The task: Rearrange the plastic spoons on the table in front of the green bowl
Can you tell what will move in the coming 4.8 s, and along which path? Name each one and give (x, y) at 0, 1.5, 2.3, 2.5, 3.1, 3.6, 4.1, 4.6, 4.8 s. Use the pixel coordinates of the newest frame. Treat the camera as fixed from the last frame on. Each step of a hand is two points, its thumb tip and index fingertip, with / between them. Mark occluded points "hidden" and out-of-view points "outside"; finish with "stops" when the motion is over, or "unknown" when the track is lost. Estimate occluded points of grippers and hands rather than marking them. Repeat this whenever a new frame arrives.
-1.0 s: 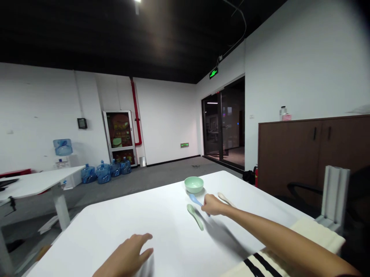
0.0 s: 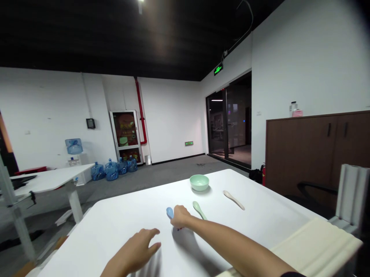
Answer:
right hand: (179, 226)/(176, 220) (206, 197)/(204, 188) (211, 204)/(209, 192) (211, 205)/(209, 193) (210, 205)/(208, 195) (210, 207)/(209, 196) (215, 191)/(216, 186) (228, 193)/(233, 194) (237, 204)/(238, 200)

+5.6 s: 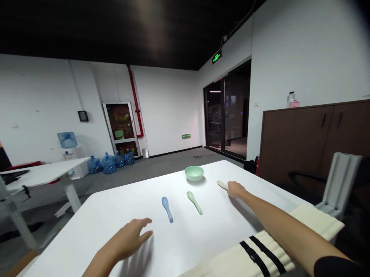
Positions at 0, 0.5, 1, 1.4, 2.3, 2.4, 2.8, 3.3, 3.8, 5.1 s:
beige plastic spoon: (226, 188) (226, 188) (226, 186) (208, 171) (196, 175) (197, 175) (198, 176) (198, 176) (198, 175) (209, 177)
right hand: (232, 194)/(230, 190) (231, 194)/(230, 190) (230, 191)/(229, 188) (211, 174)/(213, 176) (196, 174)/(200, 175) (197, 172)/(201, 174) (204, 178)/(206, 173) (205, 188)/(206, 180) (199, 174)/(202, 174) (212, 182)/(216, 185)

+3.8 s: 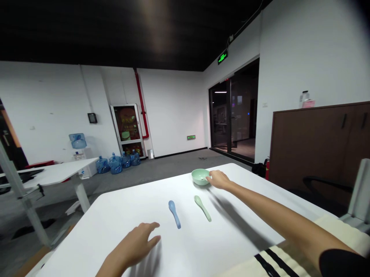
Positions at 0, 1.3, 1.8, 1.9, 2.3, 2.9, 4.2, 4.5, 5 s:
beige plastic spoon: (206, 178) (218, 181) (224, 194) stops
right hand: (207, 178)/(210, 177) (221, 187)/(225, 190) (229, 200)/(231, 202) (229, 201)/(231, 202) unknown

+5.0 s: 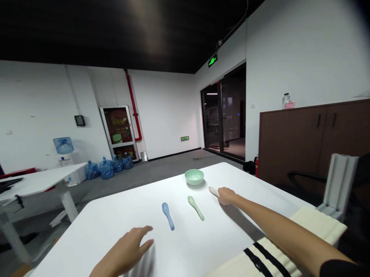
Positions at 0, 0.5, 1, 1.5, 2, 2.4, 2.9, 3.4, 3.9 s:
blue plastic spoon: (168, 215) (168, 215) (168, 215) (168, 215) (168, 215) (168, 215) (166, 216) (164, 215) (193, 191)
beige plastic spoon: (217, 194) (195, 192) (177, 209) (178, 211) (175, 211) hidden hidden hidden (178, 216)
right hand: (222, 201)/(221, 198) (197, 196)/(202, 199) (180, 213)/(182, 209) (180, 221)/(181, 214) (174, 213)/(180, 212) (169, 213)/(174, 213) (168, 223)/(170, 216) (167, 220)/(168, 216) (198, 196)/(201, 198)

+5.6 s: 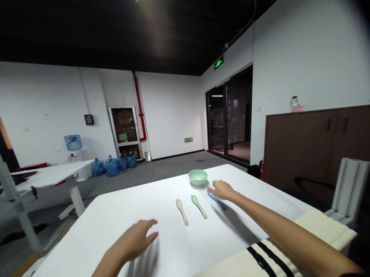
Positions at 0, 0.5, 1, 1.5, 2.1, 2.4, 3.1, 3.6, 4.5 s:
right hand: (209, 188)/(214, 189) (209, 196)/(210, 184) (209, 198)/(210, 187) (210, 199)/(210, 190) (211, 199)/(213, 194) (211, 200)/(213, 196) (210, 202)/(214, 198) (211, 204)/(216, 202) (211, 207)/(216, 205)

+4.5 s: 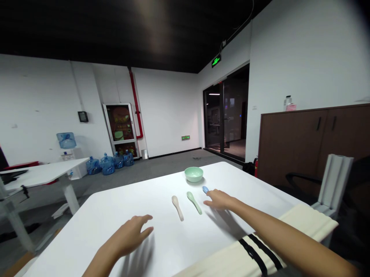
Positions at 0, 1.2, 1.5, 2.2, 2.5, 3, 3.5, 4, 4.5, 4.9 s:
beige plastic spoon: (177, 208) (177, 208) (177, 208) (175, 204) (185, 175) (195, 173) (193, 175) (197, 175) stops
right hand: (205, 203)/(210, 201) (199, 194)/(203, 194) (181, 199)/(188, 199) (177, 210)/(179, 208) (188, 179)/(190, 181) (195, 174)/(198, 173) (193, 173)/(197, 172) (198, 178)/(202, 175) (201, 190)/(203, 186) (199, 177)/(201, 178)

